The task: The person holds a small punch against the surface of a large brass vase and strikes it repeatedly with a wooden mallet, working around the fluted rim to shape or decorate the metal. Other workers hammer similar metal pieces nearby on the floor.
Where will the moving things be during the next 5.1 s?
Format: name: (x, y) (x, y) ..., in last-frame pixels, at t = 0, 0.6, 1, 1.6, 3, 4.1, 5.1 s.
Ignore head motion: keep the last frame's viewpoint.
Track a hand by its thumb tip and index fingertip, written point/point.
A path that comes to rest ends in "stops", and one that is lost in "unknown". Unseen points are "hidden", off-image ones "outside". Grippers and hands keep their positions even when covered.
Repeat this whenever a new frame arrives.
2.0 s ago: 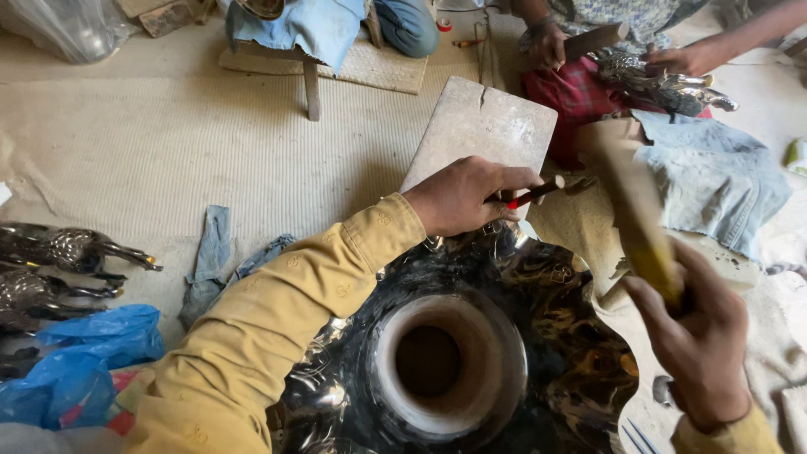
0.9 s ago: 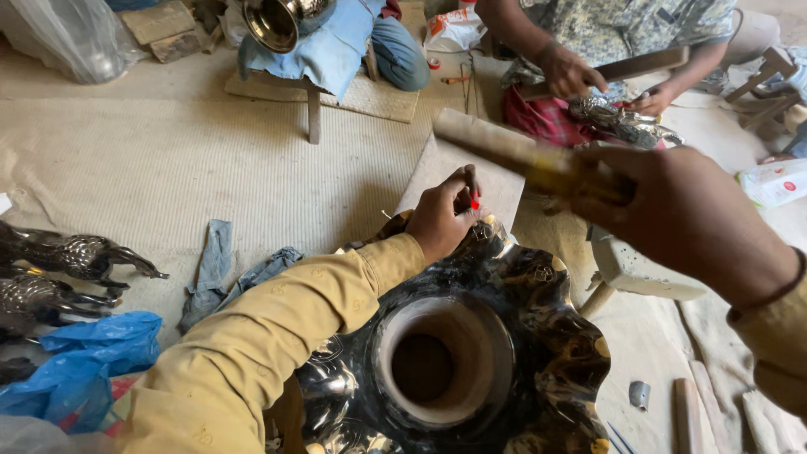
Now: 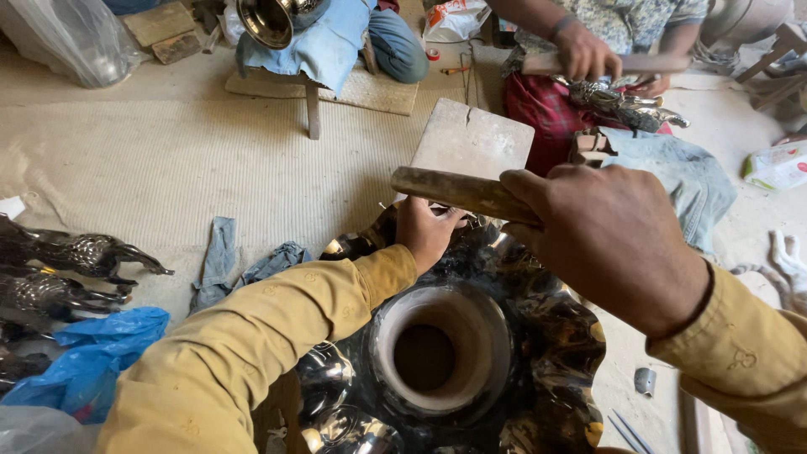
wooden mallet with yellow tape: (473, 195) (524, 183) (520, 187) (505, 217) (571, 201) (599, 242) hidden
small metal punch with red band: (460, 204) (473, 200) (474, 203) (465, 217) (513, 196) (528, 223) (351, 326)
left hand: (466, 201)/(457, 192) (485, 216)/(475, 195) (483, 220)/(477, 200) (479, 226)/(465, 217) (508, 215)/(513, 199) (505, 228)/(526, 223) (375, 325)/(372, 315)
right hand: (510, 217)/(510, 175) (545, 230)/(565, 190) (543, 232)/(562, 194) (526, 252)/(541, 214) (585, 244)/(603, 219) (580, 273)/(596, 251) (555, 309)/(554, 298)

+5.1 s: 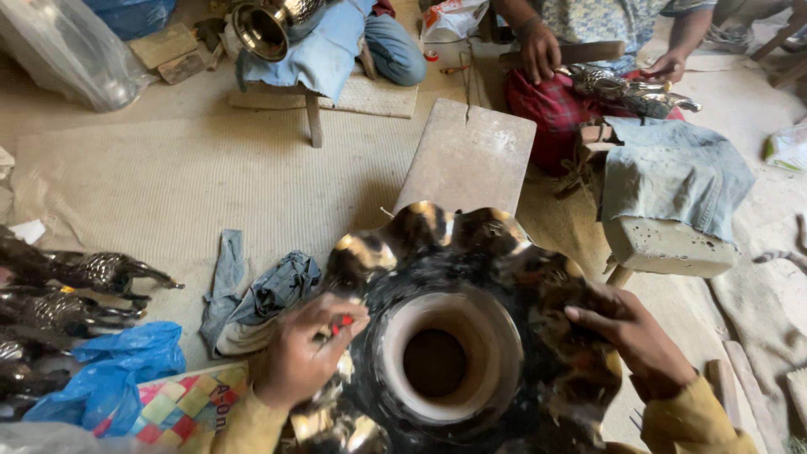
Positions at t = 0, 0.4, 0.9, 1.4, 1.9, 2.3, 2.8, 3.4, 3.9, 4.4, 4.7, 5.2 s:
wooden mallet with yellow tape: hidden hidden hidden (632, 329) (624, 176) (568, 174) (584, 188) (589, 194) (583, 192) (590, 201) (594, 205) (586, 171)
small metal punch with red band: (335, 328) (392, 239) (505, 162) (495, 171) (496, 176) (500, 176) (507, 180) (515, 186) (521, 192) (519, 196) (516, 203) (488, 171)
large brass vase with fluted rim: (446, 353) (448, 343) (449, 336) stops
left hand: (363, 326)/(359, 315) (406, 262)/(408, 252) (510, 194)/(511, 169) (498, 198)/(499, 173) (498, 200)/(504, 160) (499, 200)/(507, 174) (503, 204)/(512, 180) (503, 208)/(517, 187) (506, 207)/(525, 184) (507, 211)/(528, 190) (504, 216)/(523, 196) (500, 192)/(494, 166)
right hand: (572, 306)/(570, 295) (601, 373)/(577, 350) (558, 333)/(564, 321) (628, 364)/(635, 349) (648, 235)/(675, 221) (616, 207)/(629, 203) (616, 228)/(627, 221) (608, 233)/(622, 232) (606, 231)/(622, 230) (612, 228)/(625, 238) (608, 225)/(624, 239) (604, 219)/(623, 206)

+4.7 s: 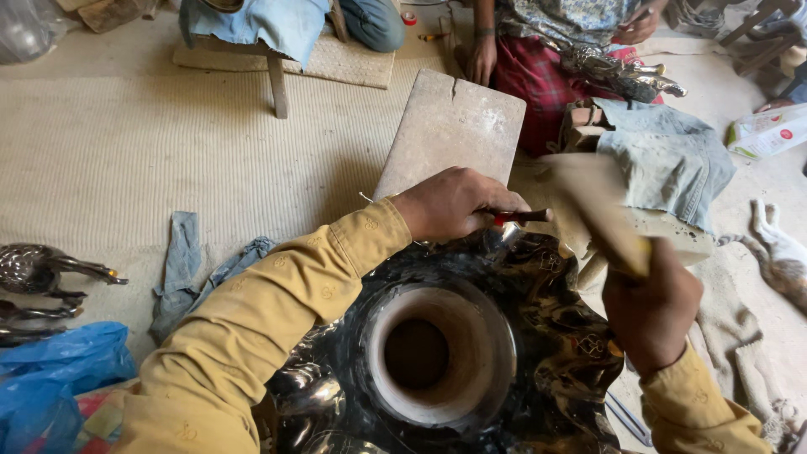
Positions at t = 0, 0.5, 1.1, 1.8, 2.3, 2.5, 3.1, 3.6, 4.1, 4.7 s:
wooden mallet with yellow tape: (605, 219) (601, 180) (558, 130) (555, 140) (541, 181) (537, 172) (536, 194) (604, 195) (592, 204) (617, 205)
small metal punch with red band: (521, 217) (490, 177) (487, 178) (483, 185) (480, 193) (479, 193) (482, 205) (506, 197) (511, 201) (549, 201)
left hand: (505, 232)/(529, 209) (501, 203)/(496, 171) (500, 205)/(492, 174) (497, 207)/(483, 187) (497, 207)/(479, 193) (498, 211)/(477, 197) (500, 217)/(479, 205) (516, 216)/(509, 186) (518, 221)/(515, 192) (534, 224)/(555, 191)
right hand: (619, 244)/(638, 261) (618, 239)/(640, 225) (634, 178)/(638, 172) (630, 189)/(639, 198) (614, 201)/(640, 217) (617, 200)/(636, 217) (619, 219)/(640, 222) (686, 240)/(694, 236) (672, 237)/(673, 248) (648, 259)/(660, 259)

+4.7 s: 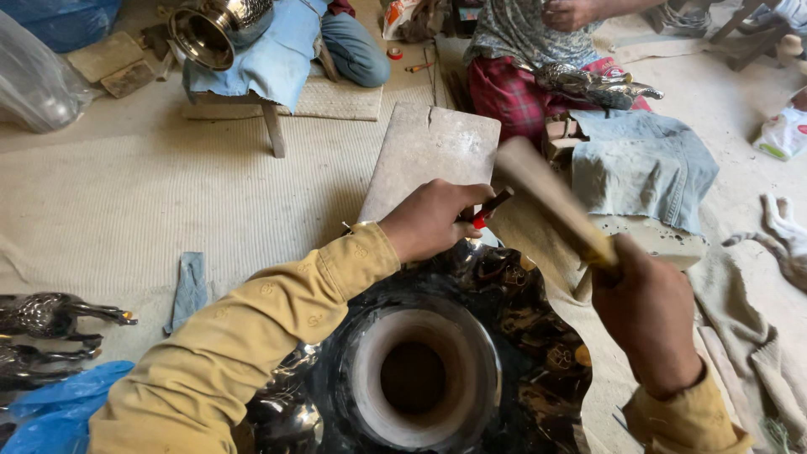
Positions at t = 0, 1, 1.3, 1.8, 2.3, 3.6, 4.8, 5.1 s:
wooden mallet with yellow tape: (561, 207) (584, 222) (567, 237) (588, 244) (533, 189) (474, 144) (408, 150) (420, 180)
small metal punch with red band: (489, 209) (501, 224) (500, 237) (485, 215) (428, 197) (417, 202) (399, 220) (398, 219)
left hand: (478, 233)/(494, 200) (478, 245)/(501, 220) (478, 252)/(500, 236) (476, 232)/(497, 207) (434, 230)/(434, 189) (430, 232)/(423, 205) (421, 231)/(402, 221) (421, 232)/(402, 221)
right hand: (597, 257)/(609, 256) (572, 270)/(583, 259) (575, 272)/(587, 273) (582, 283)/(593, 275) (563, 251)/(583, 231) (514, 190)/(529, 178) (494, 168)/(492, 155) (489, 163)/(500, 167)

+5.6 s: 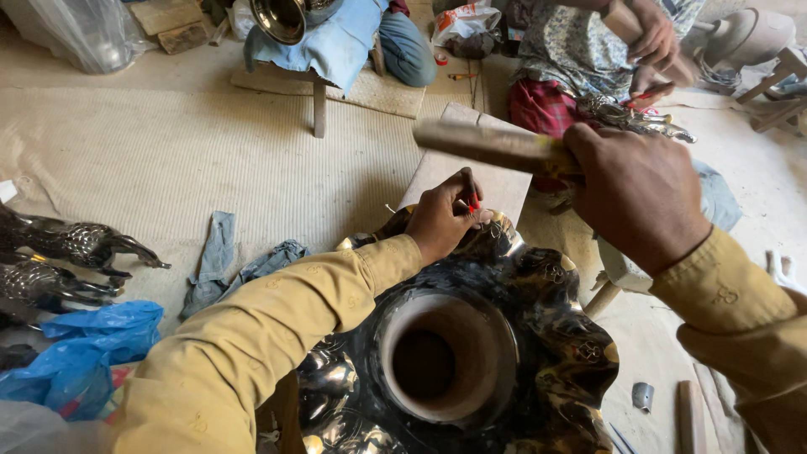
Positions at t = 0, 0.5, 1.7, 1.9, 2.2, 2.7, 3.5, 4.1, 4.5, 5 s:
wooden mallet with yellow tape: (499, 148) (513, 173) (613, 240) (625, 245) (611, 256) (588, 268) (588, 258) (597, 207) (544, 195) (511, 169)
small metal punch with red band: (472, 193) (475, 204) (535, 230) (536, 226) (539, 237) (529, 243) (522, 238) (493, 206) (488, 214) (478, 208)
left hand: (491, 216)/(475, 203) (494, 217)/(477, 206) (518, 237)/(546, 219) (518, 234)/(554, 217) (519, 242)/(547, 229) (526, 248)/(546, 243) (516, 239)/(537, 228) (499, 228)/(504, 189) (501, 226)/(503, 198) (495, 223)/(475, 212)
right hand: (583, 163)/(584, 164) (584, 172)/(591, 171) (611, 270)/(622, 270) (607, 271)/(619, 278) (614, 274)/(621, 280) (615, 275)/(621, 287) (617, 279)/(628, 285) (638, 244)/(644, 226) (614, 212)/(615, 208) (585, 192)/(585, 184)

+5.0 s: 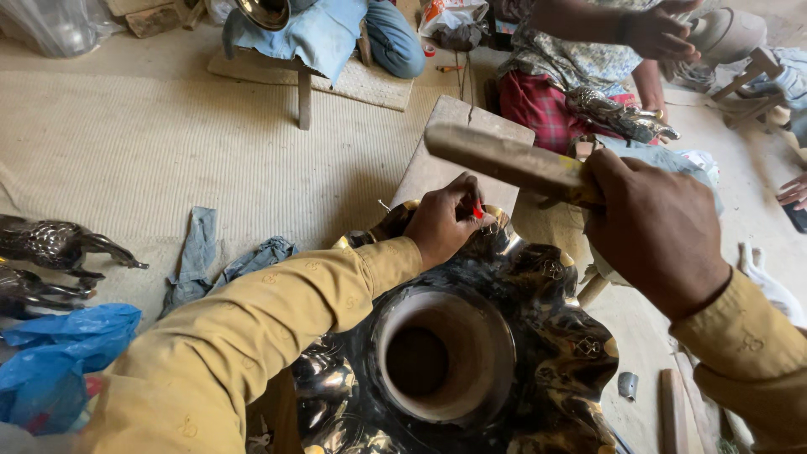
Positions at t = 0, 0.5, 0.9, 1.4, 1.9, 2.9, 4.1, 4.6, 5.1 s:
wooden mallet with yellow tape: (514, 164) (519, 186) (522, 188) (526, 196) (567, 164) (562, 178) (596, 274) (618, 236) (621, 220)
small metal punch with red band: (477, 204) (476, 209) (478, 210) (479, 210) (500, 195) (502, 197) (534, 241) (530, 201) (530, 204)
left hand: (494, 219)/(474, 208) (492, 223)/(472, 212) (493, 223)/(473, 211) (497, 219)/(479, 206) (506, 221)/(509, 186) (508, 217)/(510, 183) (516, 245)/(544, 244) (519, 223)/(544, 188) (515, 224)/(538, 195)
right hand: (591, 188)/(590, 180) (587, 196)/(597, 192) (590, 193)/(598, 190) (608, 211)/(607, 203) (616, 208)/(619, 194) (618, 220)/(618, 199) (613, 265)/(620, 266) (598, 259)/(612, 260) (623, 243)/(634, 244)

